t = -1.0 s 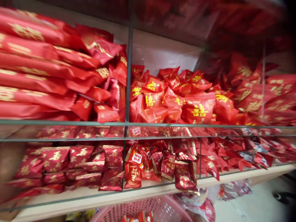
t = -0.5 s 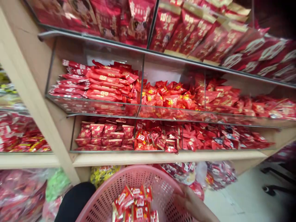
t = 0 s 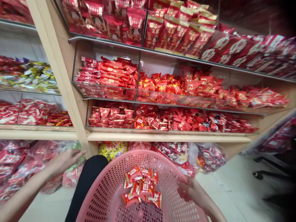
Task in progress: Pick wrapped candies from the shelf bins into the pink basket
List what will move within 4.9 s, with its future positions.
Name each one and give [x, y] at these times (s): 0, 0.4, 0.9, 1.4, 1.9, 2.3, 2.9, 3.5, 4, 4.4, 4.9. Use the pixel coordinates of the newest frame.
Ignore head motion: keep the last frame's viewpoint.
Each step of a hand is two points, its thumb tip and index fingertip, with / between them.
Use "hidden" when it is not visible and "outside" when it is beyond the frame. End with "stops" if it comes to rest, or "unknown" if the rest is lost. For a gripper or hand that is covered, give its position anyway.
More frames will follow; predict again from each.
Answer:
pink perforated plastic basket: [141, 194] [140, 196] [135, 197] [125, 206] [130, 217] [128, 206] [135, 191] [129, 203] [136, 184] [141, 163] [141, 160]
left hand: [89, 151]/[82, 156] [138, 149]/[131, 155] [139, 153]/[132, 155] [135, 150]/[127, 154] [139, 155]/[130, 156] [130, 151]/[123, 156] [138, 144]/[128, 148] [134, 153]/[124, 157] [141, 148]/[132, 153] [141, 145]/[138, 146] [141, 145]/[143, 142]
right hand: [177, 181]/[182, 186] [176, 179]/[179, 182] [157, 176]/[154, 164] [127, 219]/[119, 185] [132, 220]/[130, 178] [136, 203]/[126, 168] [149, 201]/[131, 164] [131, 207]/[128, 169] [118, 197]/[122, 167] [131, 163]/[130, 156] [143, 117]/[145, 115]

